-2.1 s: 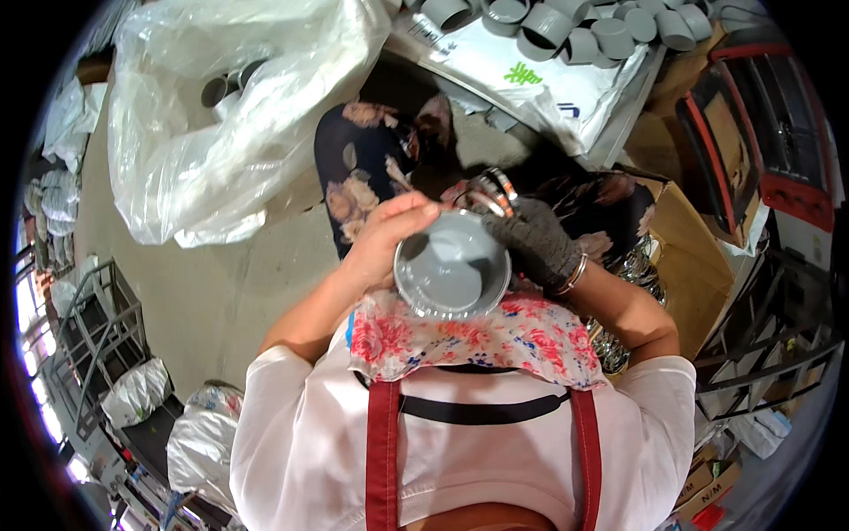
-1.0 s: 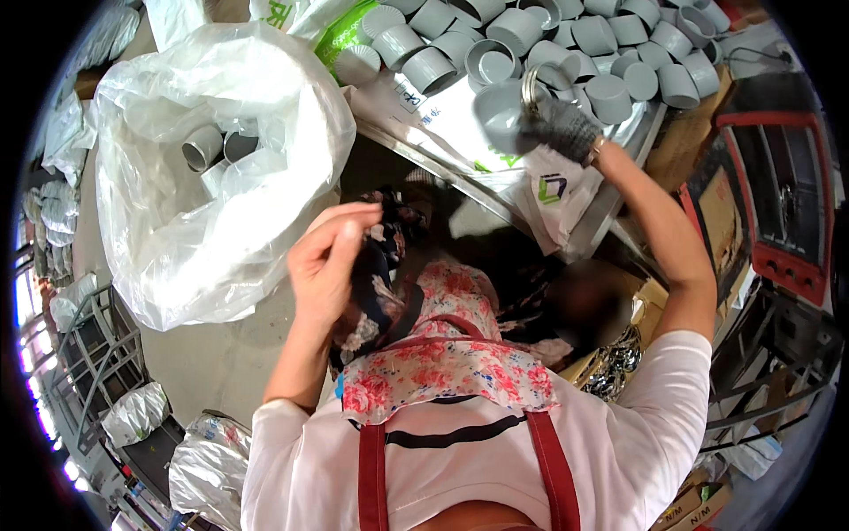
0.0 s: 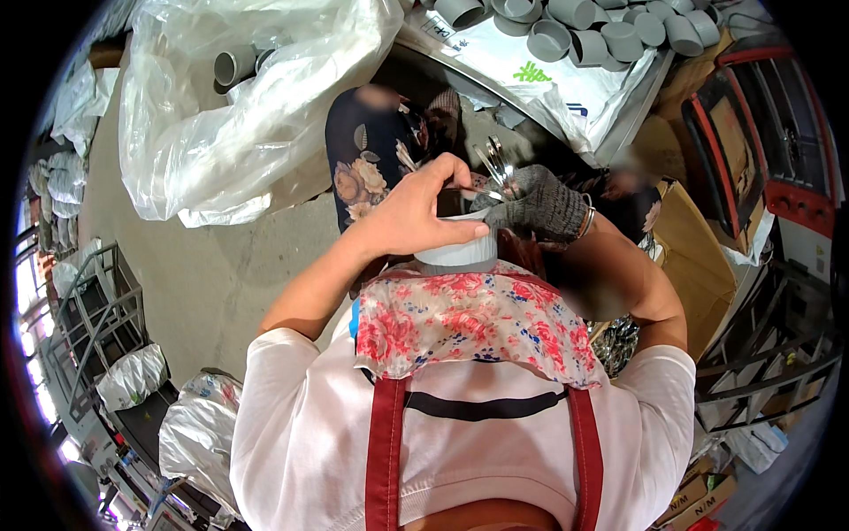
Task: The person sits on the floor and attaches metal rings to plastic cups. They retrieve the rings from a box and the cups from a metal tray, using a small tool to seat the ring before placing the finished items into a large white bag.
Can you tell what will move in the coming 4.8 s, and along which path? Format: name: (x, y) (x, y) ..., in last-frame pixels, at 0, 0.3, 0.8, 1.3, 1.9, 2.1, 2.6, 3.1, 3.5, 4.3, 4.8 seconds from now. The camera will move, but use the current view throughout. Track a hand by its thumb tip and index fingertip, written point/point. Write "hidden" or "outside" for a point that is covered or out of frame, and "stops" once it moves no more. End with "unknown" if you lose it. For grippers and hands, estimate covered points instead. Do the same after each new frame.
gray ribbed plastic cup: (456, 236) (449, 243) (451, 236) (452, 232) (448, 234) (444, 237) (440, 241) (453, 235) (479, 224) (469, 233) (479, 232)
small bunch of metal rings: (496, 167) (521, 164) (506, 166) (516, 171) (509, 175) (511, 173) (512, 169) (533, 180) (557, 201) (527, 192) (518, 171)
left hand: (476, 231)/(471, 183) (440, 235)/(440, 220) (422, 204)/(429, 199) (430, 183)/(453, 193) (419, 181)/(437, 186) (417, 181)/(435, 183) (422, 187)/(442, 190) (464, 174)/(476, 188) (508, 162)/(514, 176) (444, 180)/(456, 189) (455, 167)/(477, 178)
right hand: (493, 222)/(481, 207) (492, 218)/(479, 201) (501, 214)/(490, 208) (507, 225)/(498, 214) (503, 218)/(487, 207) (501, 211)/(486, 190) (490, 214)/(473, 191) (493, 219)/(494, 213) (516, 234)/(517, 225) (499, 206)/(492, 204) (509, 204)/(514, 198)

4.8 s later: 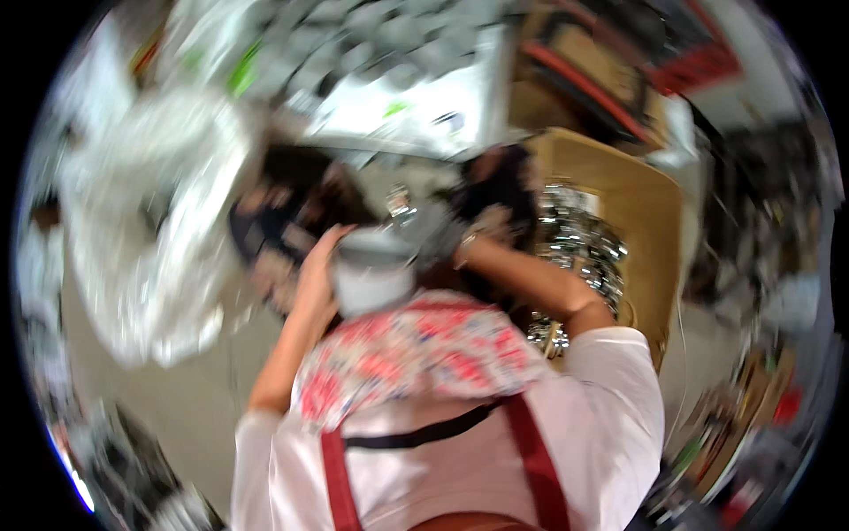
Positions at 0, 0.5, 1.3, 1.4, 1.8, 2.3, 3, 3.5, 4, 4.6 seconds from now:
gray ribbed plastic cup: (373, 272) (383, 254) (405, 246) (396, 254) (369, 274) (370, 278) (369, 280) (384, 271) (409, 248) (388, 248)
small bunch of metal rings: (401, 204) (658, 176) (590, 122) (538, 126) (398, 207) (394, 221) (421, 204) (682, 205) (735, 149) (572, 117)
left hand: (336, 229)/(361, 229) (351, 205)/(376, 208) (370, 207)/(401, 212) (366, 219)/(393, 217) (346, 235)/(360, 205) (353, 241)/(372, 230) (348, 270)/(355, 246) (354, 253)/(358, 263) (376, 231)/(381, 243) (358, 211)/(353, 236)
right hand: (406, 236)/(410, 229) (643, 179)/(644, 169) (629, 118)/(600, 105) (545, 135)/(525, 126) (425, 252)/(400, 242) (408, 264)/(403, 255) (407, 262)/(393, 247) (646, 189)/(652, 182) (713, 143)/(724, 144) (574, 151)/(548, 140)

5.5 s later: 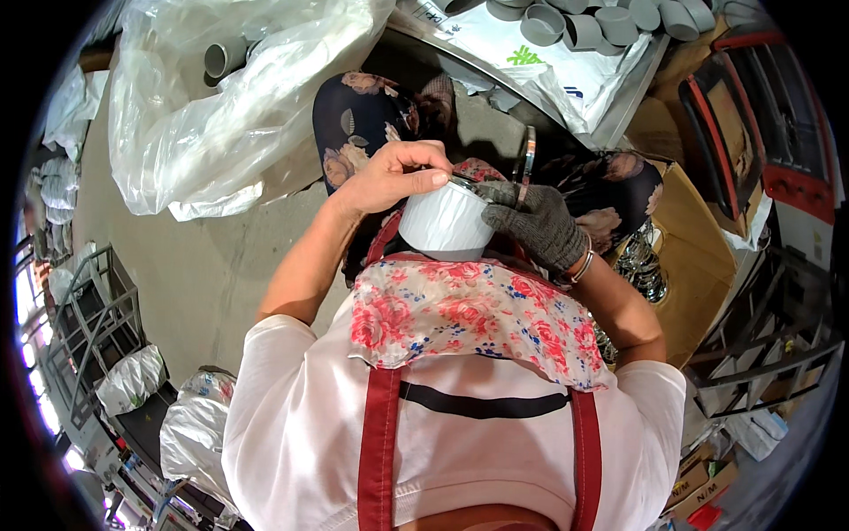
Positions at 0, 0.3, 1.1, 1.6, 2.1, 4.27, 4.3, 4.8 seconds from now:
gray ribbed plastic cup: (447, 219) (452, 221) (461, 227) (408, 186) hidden hidden hidden hidden
gray ribbed plastic cup: (543, 24) (543, 24) (543, 24) (543, 24) (545, 29) (486, 259) (486, 257) (166, 86)
left hand: (443, 182)/(455, 181) (429, 191)/(438, 185) (435, 177)/(460, 176) (354, 134)/(374, 126) (406, 52)/(406, 33) (465, 205)/(465, 218) (468, 206)/(464, 221) (152, 188)/(154, 170)
right hand: (489, 214)/(478, 194) (492, 211)/(484, 197) (500, 218)/(495, 185) (498, 156)/(493, 129) (536, 39)/(538, 34) (512, 212)/(511, 209) (511, 207)/(510, 209) (534, 131)/(534, 121)

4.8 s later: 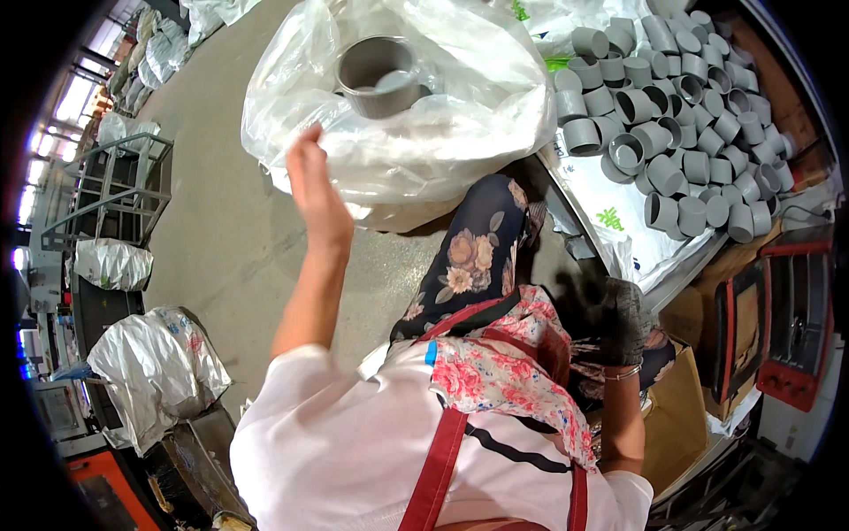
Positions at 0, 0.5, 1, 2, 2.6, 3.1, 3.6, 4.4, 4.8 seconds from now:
pile of gray plastic cups: (677, 133) (677, 133) (677, 133) (677, 133) (659, 147) (639, 160) (658, 159) (659, 172) (679, 157)
left hand: (311, 149)/(316, 133) (430, 320)/(418, 318) (441, 250)/(433, 254) (589, 35)/(584, 33) (648, 64)/(638, 45) (620, 90)/(628, 80) (640, 73)/(631, 71) (658, 122)/(668, 124) (667, 90)/(670, 83)
right hand: (609, 292)/(611, 284) (584, 289)/(580, 277) (608, 278)/(604, 280) (688, 210)/(696, 210) (714, 160)/(717, 147) (681, 138)/(681, 135) (713, 166)/(714, 161) (686, 157)/(693, 157) (745, 180)/(748, 173)

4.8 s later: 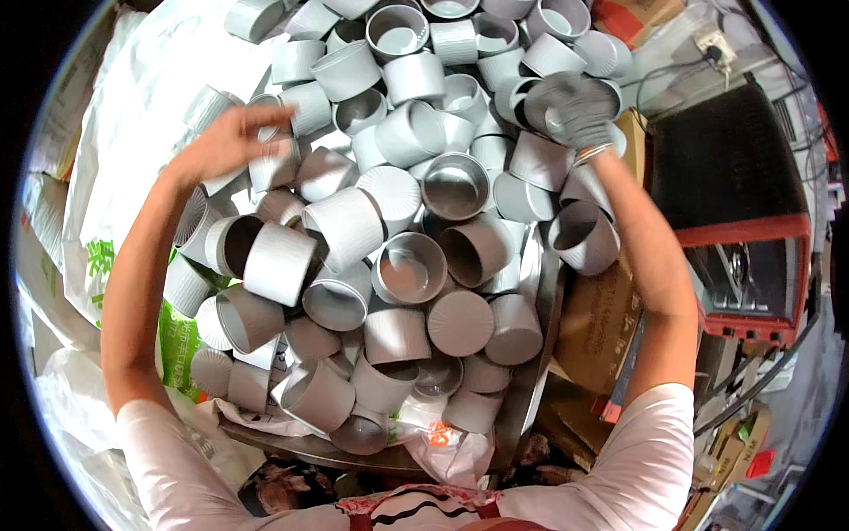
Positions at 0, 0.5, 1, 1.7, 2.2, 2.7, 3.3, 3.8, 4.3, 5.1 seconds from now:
pile of gray plastic cups: (405, 219) (403, 230) (394, 229) (403, 215) (374, 215) (378, 231) (380, 201) (382, 235) stops
left hand: (285, 155)/(294, 110) (373, 116)/(352, 93) (327, 256)/(298, 242) (282, 385)/(268, 368) (220, 285)/(212, 249) (346, 69)/(320, 37) (342, 196)/(342, 157) (105, 432)/(82, 381) outside/(253, 524) (332, 524)/(324, 512)
right hand: (548, 120)/(546, 99) (516, 98)/(528, 90) (436, 199)/(443, 171) (510, 75)/(518, 60) (451, 111)/(456, 93) (433, 67)/(437, 80) (376, 154)/(405, 140) (430, 400)/(418, 358) (423, 525)/(421, 506) (698, 412)/(694, 401)

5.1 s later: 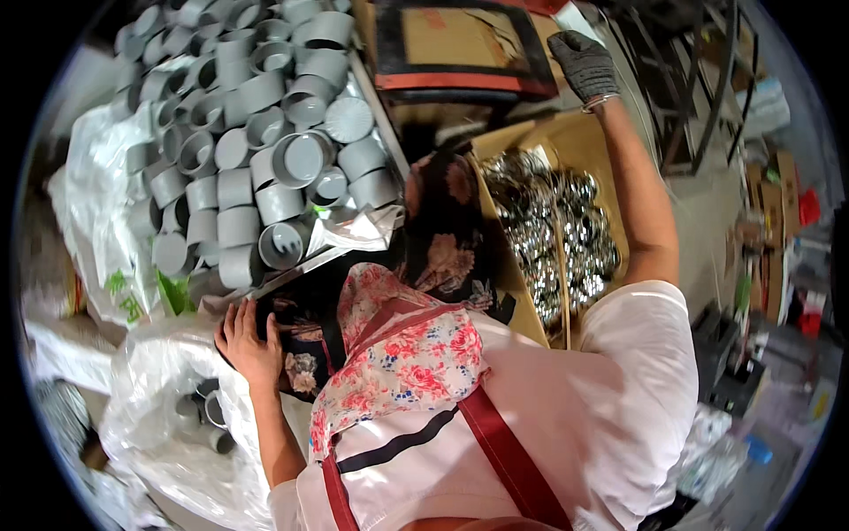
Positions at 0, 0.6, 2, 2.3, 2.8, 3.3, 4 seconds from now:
large bunch of metal rings: hidden (523, 167) outside outside outside outside hidden
right hand: (546, 44)/(550, 48) (518, 181)/(521, 179) outside outside outside outside outside

